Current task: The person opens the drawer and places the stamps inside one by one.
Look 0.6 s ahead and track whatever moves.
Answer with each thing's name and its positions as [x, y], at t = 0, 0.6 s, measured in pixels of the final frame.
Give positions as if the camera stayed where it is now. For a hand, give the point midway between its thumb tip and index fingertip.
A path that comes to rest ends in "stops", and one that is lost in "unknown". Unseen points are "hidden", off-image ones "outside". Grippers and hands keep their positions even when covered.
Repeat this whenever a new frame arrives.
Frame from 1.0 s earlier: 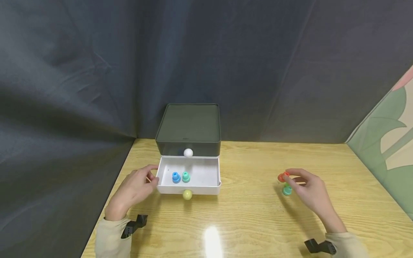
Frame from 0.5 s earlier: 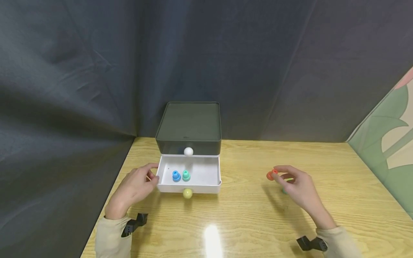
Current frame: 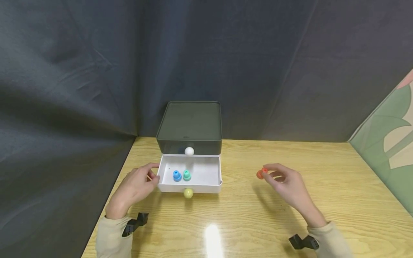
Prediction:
red stamp: [261, 173] [246, 171]
right hand: [267, 171] [252, 169]

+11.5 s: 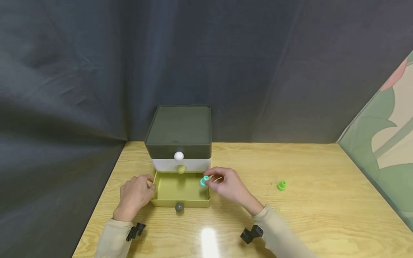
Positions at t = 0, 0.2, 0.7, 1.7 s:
teal stamp: [204, 181] [193, 183] [181, 187] [174, 190]
right hand: [209, 181] [198, 182] [185, 186] [176, 191]

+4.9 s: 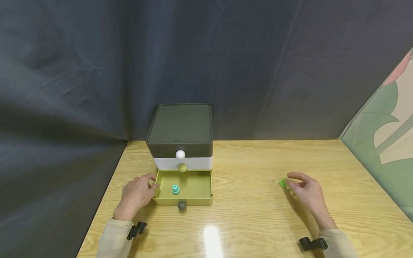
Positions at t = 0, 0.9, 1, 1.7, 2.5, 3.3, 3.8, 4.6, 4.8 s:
bright green stamp: [284, 183] [284, 182] [284, 182] [278, 182] [263, 182] [237, 183] [219, 182] [196, 182] [193, 183]
right hand: [291, 178] [289, 180] [289, 180] [285, 179] [268, 179] [243, 180] [225, 181] [201, 181] [198, 182]

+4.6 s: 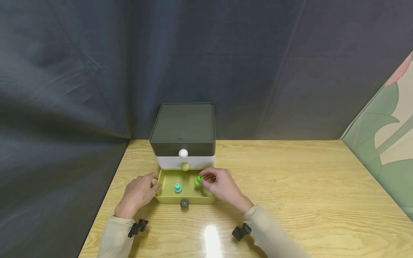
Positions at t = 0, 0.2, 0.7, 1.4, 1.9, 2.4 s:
bright green stamp: [199, 181] [195, 182] [190, 184] [188, 188] stops
left hand: [164, 182] [164, 182] [164, 182] [164, 182] [164, 182] [172, 186]
right hand: [203, 180] [200, 181] [194, 183] [191, 187] [192, 184] [213, 178]

